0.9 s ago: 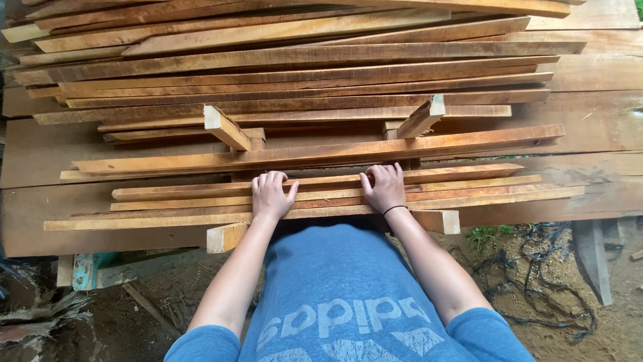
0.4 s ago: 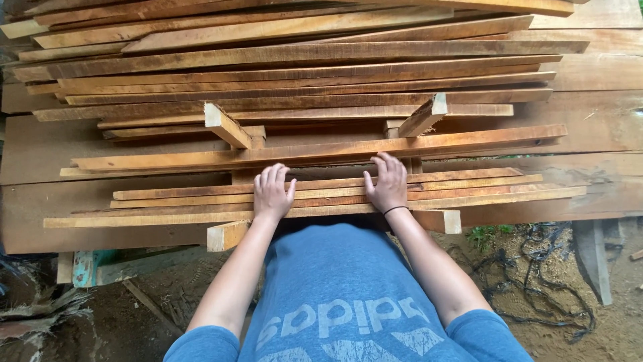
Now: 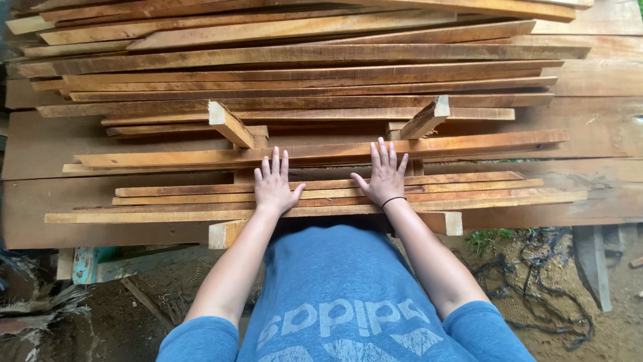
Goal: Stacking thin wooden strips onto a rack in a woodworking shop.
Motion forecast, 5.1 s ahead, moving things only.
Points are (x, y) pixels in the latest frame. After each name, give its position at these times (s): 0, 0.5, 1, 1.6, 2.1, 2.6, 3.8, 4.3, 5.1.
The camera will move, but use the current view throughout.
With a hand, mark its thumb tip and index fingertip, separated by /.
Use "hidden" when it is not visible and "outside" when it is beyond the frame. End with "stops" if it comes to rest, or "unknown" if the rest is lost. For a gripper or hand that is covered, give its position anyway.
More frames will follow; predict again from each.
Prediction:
wide orange wooden strip with tapered end: (321, 153) (322, 159) (323, 186) (323, 192) (325, 194) (324, 198) stops
left hand: (303, 187)/(283, 153) (300, 177)/(281, 149) (303, 178)/(292, 179) (298, 183)/(290, 188) (302, 184)/(294, 188) (302, 185)/(295, 193) (298, 175)/(288, 170) (299, 174)/(290, 175) (295, 174)/(288, 157)
right hand: (354, 175)/(374, 144) (367, 170)/(370, 151) (359, 193)/(366, 176) (360, 185)/(372, 183) (354, 181)/(363, 173) (358, 199)/(362, 195) (358, 174)/(370, 154) (357, 174)/(369, 174) (358, 174)/(368, 154)

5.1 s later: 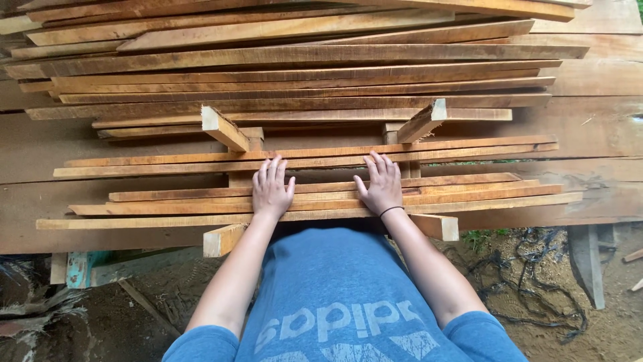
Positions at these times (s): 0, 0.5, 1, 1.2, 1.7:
long pale wooden strip: (307, 162) (310, 172) (310, 177) (312, 176) (316, 191)
left hand: (292, 179)/(285, 162) (300, 179)/(281, 162) (291, 179)/(282, 175) (294, 177)/(285, 169) (292, 180)/(285, 190)
right hand: (355, 178)/(365, 158) (350, 176)/(367, 160) (351, 178)/(364, 171) (353, 176)/(367, 167) (358, 180)/(369, 187)

